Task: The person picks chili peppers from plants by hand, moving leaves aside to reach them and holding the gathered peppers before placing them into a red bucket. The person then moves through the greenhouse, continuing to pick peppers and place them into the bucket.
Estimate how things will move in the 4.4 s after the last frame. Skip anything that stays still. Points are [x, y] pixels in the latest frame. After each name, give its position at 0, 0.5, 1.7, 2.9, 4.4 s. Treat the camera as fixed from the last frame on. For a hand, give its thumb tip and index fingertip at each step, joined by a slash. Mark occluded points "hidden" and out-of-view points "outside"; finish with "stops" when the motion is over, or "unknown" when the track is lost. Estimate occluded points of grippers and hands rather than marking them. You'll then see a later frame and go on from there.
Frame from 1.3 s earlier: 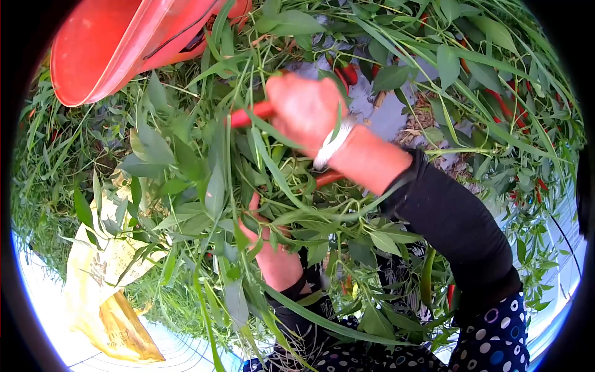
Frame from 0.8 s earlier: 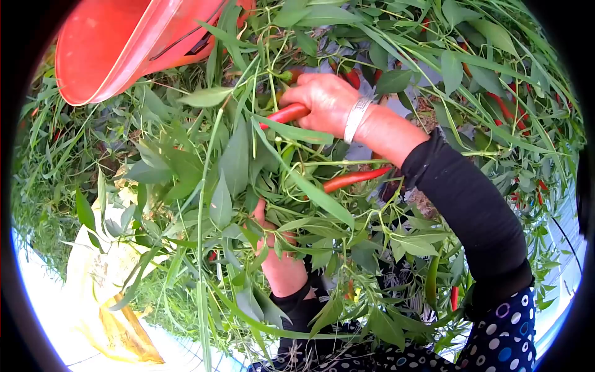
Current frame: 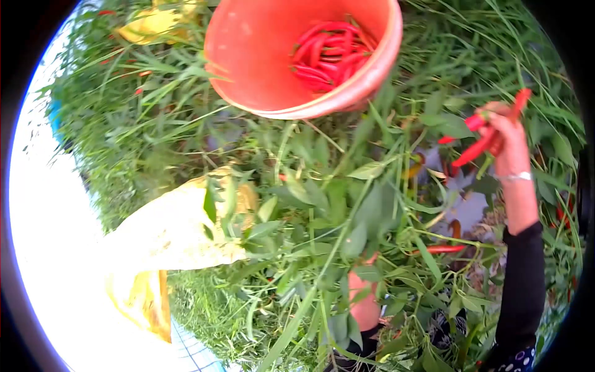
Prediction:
bunch of red chili peppers: [485, 138] [423, 41] hidden hidden hidden
left hand: [366, 277]/[365, 263] [381, 275]/[377, 260] [301, 364]/[310, 353] outside unknown
right hand: [492, 113]/[486, 108] [467, 76]/[464, 51] outside unknown

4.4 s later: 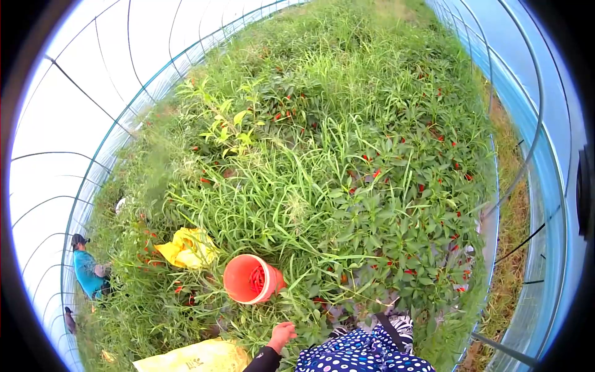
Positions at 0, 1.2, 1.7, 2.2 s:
left hand: [293, 326]/[294, 324] [433, 280]/[434, 277] [454, 266]/[454, 265] [541, 230]/[540, 232]
right hand: [417, 368]/[419, 363] [533, 295]/[533, 292] [554, 273]/[555, 266] [554, 275]/[552, 269]

